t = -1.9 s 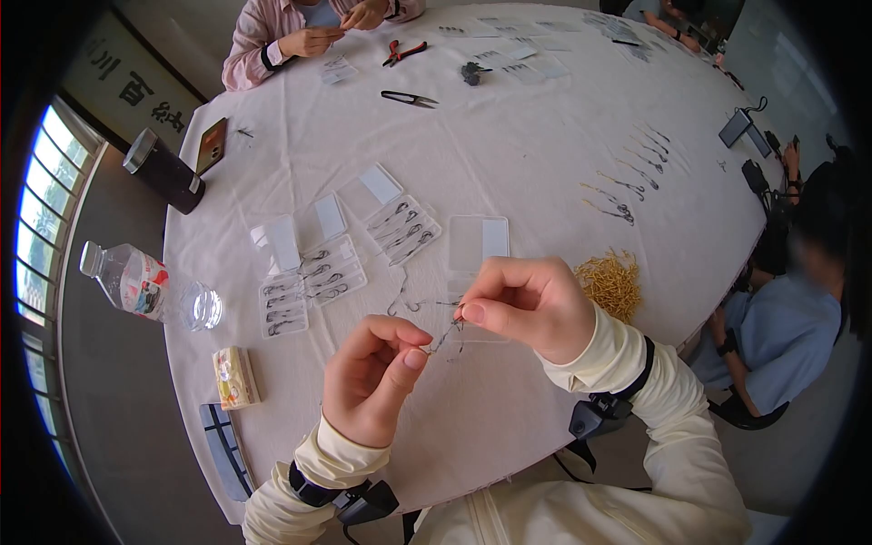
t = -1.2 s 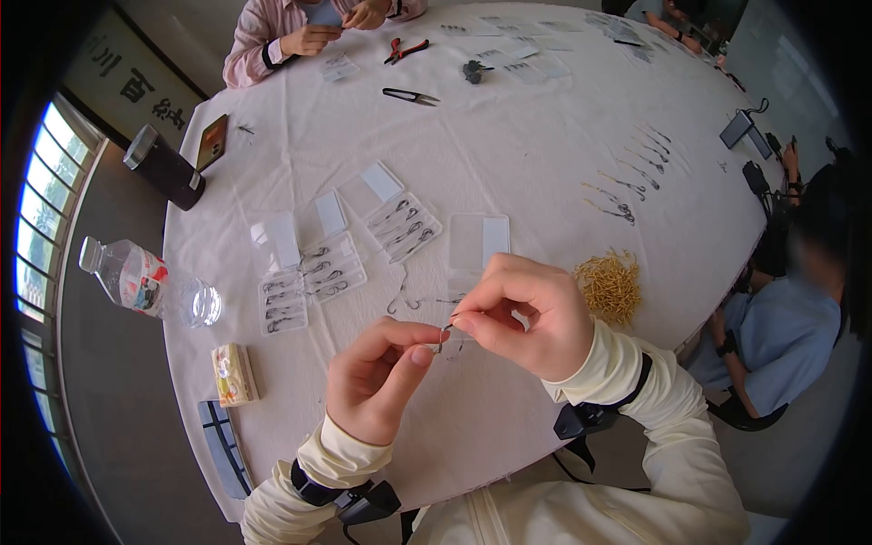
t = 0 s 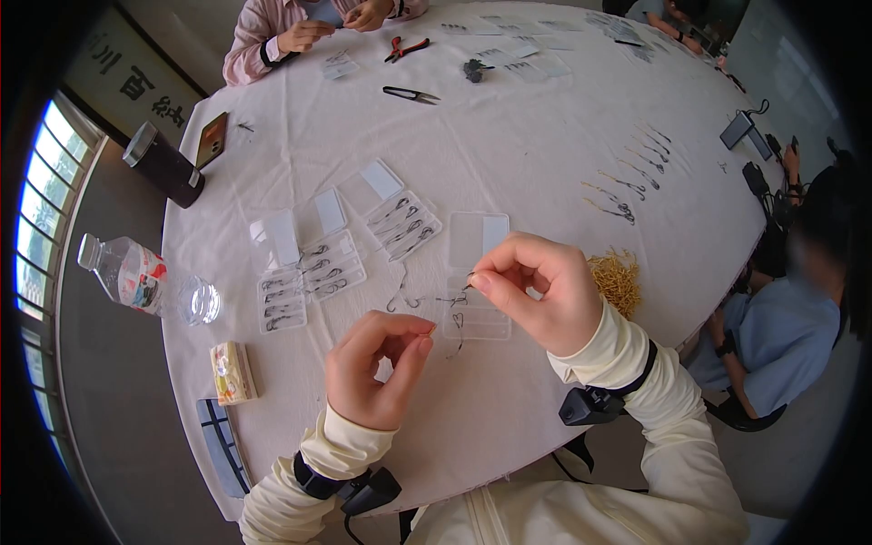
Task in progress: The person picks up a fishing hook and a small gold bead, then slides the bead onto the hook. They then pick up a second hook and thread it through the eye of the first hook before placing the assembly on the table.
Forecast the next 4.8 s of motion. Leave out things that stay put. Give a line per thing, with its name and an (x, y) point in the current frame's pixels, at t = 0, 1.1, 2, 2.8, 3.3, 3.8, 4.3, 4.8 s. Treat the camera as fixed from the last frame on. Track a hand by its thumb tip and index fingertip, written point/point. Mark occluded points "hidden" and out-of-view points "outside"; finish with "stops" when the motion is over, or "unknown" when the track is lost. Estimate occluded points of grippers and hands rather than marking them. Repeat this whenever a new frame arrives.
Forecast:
dark fishing hook rig with line: (461, 300) (447, 311) (447, 350) (430, 332) (428, 328) (428, 327) (431, 333) (431, 339)
small gold bead: hidden (404, 311) (415, 325) (418, 325) (423, 329) (422, 327) (429, 332) hidden
left hand: (422, 342)/(422, 333) (395, 317)/(395, 313) (406, 330)/(408, 328) (409, 327)/(411, 326) (412, 332)/(415, 327) (411, 332)/(414, 327) (419, 338)/(422, 331) (427, 345)/(427, 338)
right hand: (478, 280)/(483, 281) (464, 293)/(473, 291) (472, 351)/(464, 343) (446, 327)/(452, 321) (442, 328)/(449, 321) (444, 329)/(450, 323) (442, 334)/(427, 313) (443, 335)/(442, 332)

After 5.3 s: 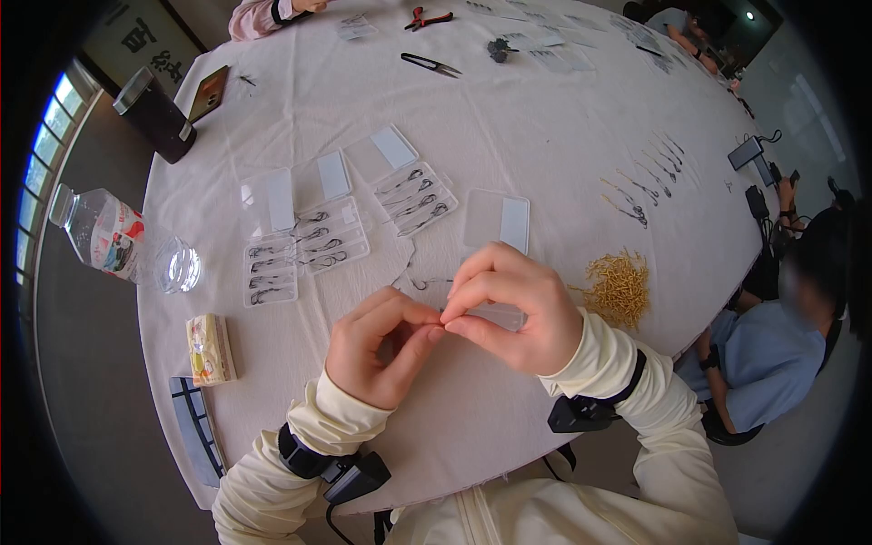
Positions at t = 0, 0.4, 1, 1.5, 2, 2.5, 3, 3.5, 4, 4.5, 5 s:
dark fishing hook rig with line: (448, 335) (448, 341) (442, 347) (437, 339) (433, 332) (413, 317) (425, 331) (424, 329) stops
left hand: (430, 330)/(434, 321) (433, 327)/(437, 322) (429, 340)/(426, 341) (437, 340)/(425, 342) (428, 327)/(418, 331) (390, 302)/(389, 308) (390, 314)/(393, 316) stops
right hand: (455, 321)/(456, 314) (448, 325)/(445, 316) (459, 311)/(454, 308) (452, 322)/(458, 320) (450, 317)/(457, 313) (452, 319)/(445, 315) (440, 343)/(429, 325) (442, 337)/(444, 331) (446, 344)/(449, 323) (438, 344)/(454, 331) (448, 336)/(459, 325)

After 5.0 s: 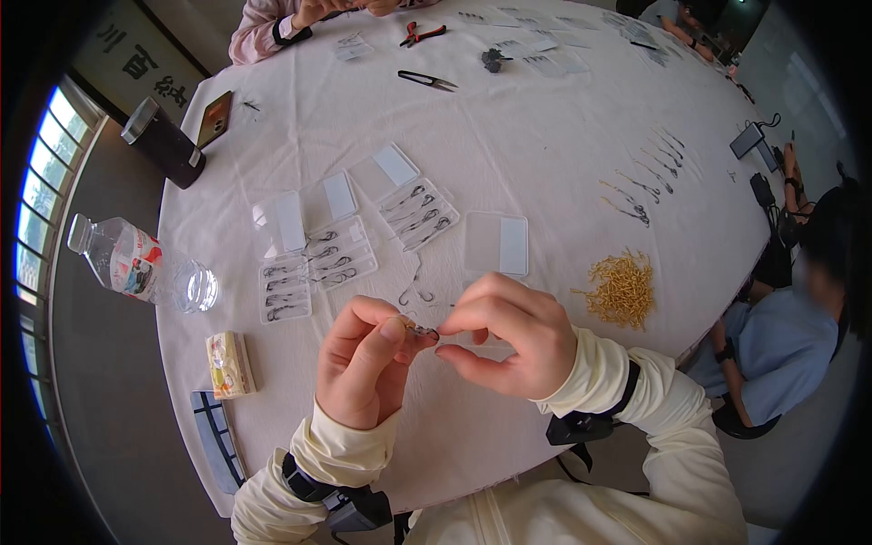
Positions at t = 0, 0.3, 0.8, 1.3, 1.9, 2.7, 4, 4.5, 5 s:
dark fishing hook rig with line: (428, 332) (427, 334) (431, 338) (434, 338) (431, 337) (436, 347) (438, 349) stops
small gold bead: (410, 326) (410, 329) (411, 330) (412, 331) (414, 334) (418, 343) (416, 343) hidden hidden
left hand: (388, 323)/(395, 325) (388, 324)/(394, 326) (393, 327)/(397, 333) (389, 330)/(398, 331) (392, 334)/(401, 335) (397, 344)/(407, 345) (397, 342)/(408, 347) (422, 345)/(416, 346) (431, 356)/(424, 355)
right hand: (450, 344)/(458, 333) (452, 345)/(457, 335) (454, 350)/(456, 341) (456, 350)/(466, 345) (460, 347)/(460, 338) (460, 356)/(453, 337) (463, 358)/(462, 350) (471, 345)/(477, 338) (465, 354)/(475, 347)

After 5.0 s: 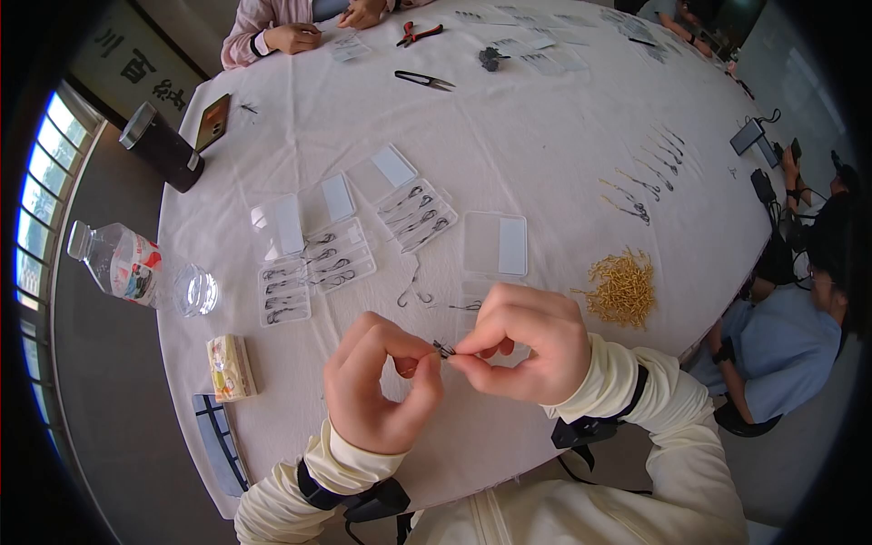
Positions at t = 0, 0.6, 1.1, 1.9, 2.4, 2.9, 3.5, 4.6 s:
small gold bead: hidden hidden hidden (437, 353) (417, 345) (428, 350) hidden hidden
left hand: (428, 358)/(422, 357) (431, 358)/(429, 356) (430, 359)/(431, 354) (425, 352)/(426, 352) (403, 340)/(408, 343) (416, 350)/(420, 352) (421, 349)/(414, 355) (428, 357)/(420, 359)
right hand: (463, 357)/(473, 350) (467, 359)/(472, 356) (472, 355)/(468, 349) (487, 314)/(499, 321) (457, 357)/(434, 356) (456, 346)/(434, 353) (466, 344)/(463, 332) (462, 357)/(464, 353)

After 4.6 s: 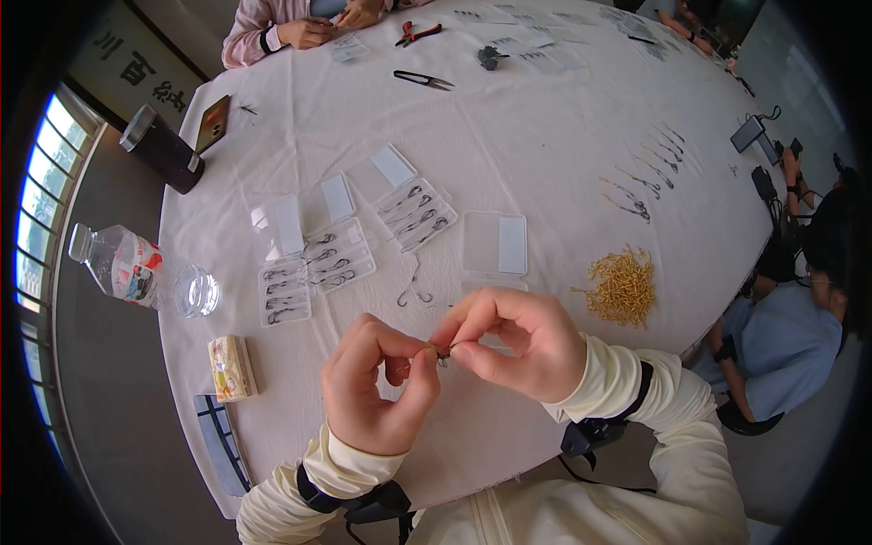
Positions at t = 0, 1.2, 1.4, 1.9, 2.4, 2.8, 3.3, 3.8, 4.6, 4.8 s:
dark fishing hook rig with line: (443, 356) (449, 351) (450, 351) (449, 354) (456, 361) (430, 357) (451, 323) (465, 318) (467, 341) (461, 339)
small gold bead: hidden hidden hidden hidden (444, 360) (423, 349) (431, 345) (438, 342) (428, 327) (426, 323)
left hand: (428, 356)/(419, 358) (435, 358)/(431, 359) (436, 357)/(433, 358) (435, 365)/(433, 363) (437, 359)/(434, 357) (407, 342)/(417, 347) (415, 339)/(416, 342) (419, 340)/(419, 346) (438, 350)/(446, 345) (419, 343)/(427, 339)
right hand: (461, 355)/(463, 352) (475, 353)/(476, 351) (482, 362)/(488, 353) (485, 369)/(494, 359) (478, 350)/(501, 336) (457, 366)/(435, 346) (477, 323)/(465, 318) (499, 300)/(499, 299) (488, 334)/(495, 329) (490, 332)/(500, 326)

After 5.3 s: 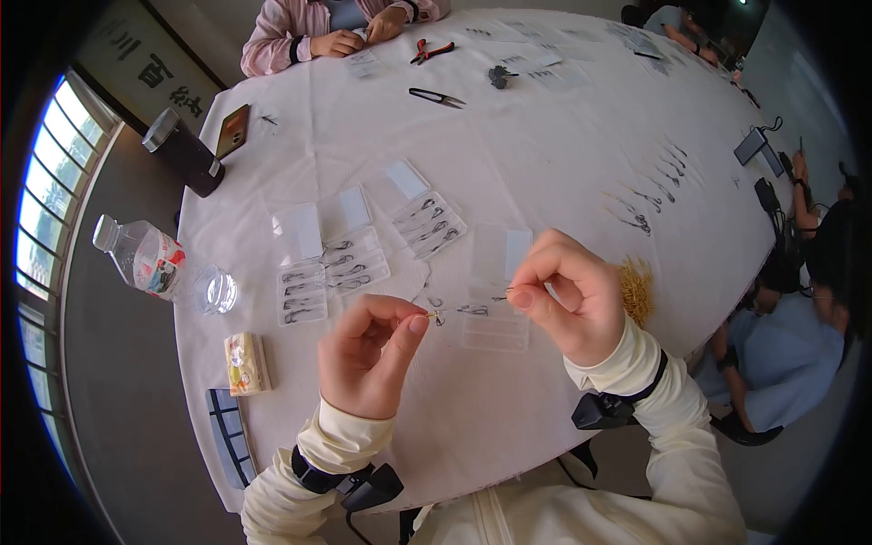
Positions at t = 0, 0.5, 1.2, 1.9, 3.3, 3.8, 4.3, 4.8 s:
dark fishing hook rig with line: (439, 319) (441, 330) (517, 349) (533, 369) (534, 354) (543, 329) hidden hidden
small gold bead: (431, 313) (433, 328) (505, 349) hidden (524, 342) (522, 309) hidden hidden
left hand: (418, 321)/(418, 317) (414, 333)/(415, 322) (474, 358)/(481, 349) (507, 358)/(515, 349) (495, 338)/(505, 331) (501, 333)/(502, 291) (431, 352)/(437, 336) (433, 346)/(435, 332)
right hand: (511, 296)/(524, 295) (501, 339)/(480, 301) (533, 362)/(542, 350) (546, 353)/(527, 351) (535, 356)/(533, 350) (538, 315)/(549, 310) (628, 149)/(630, 149) (602, 147)/(605, 144)

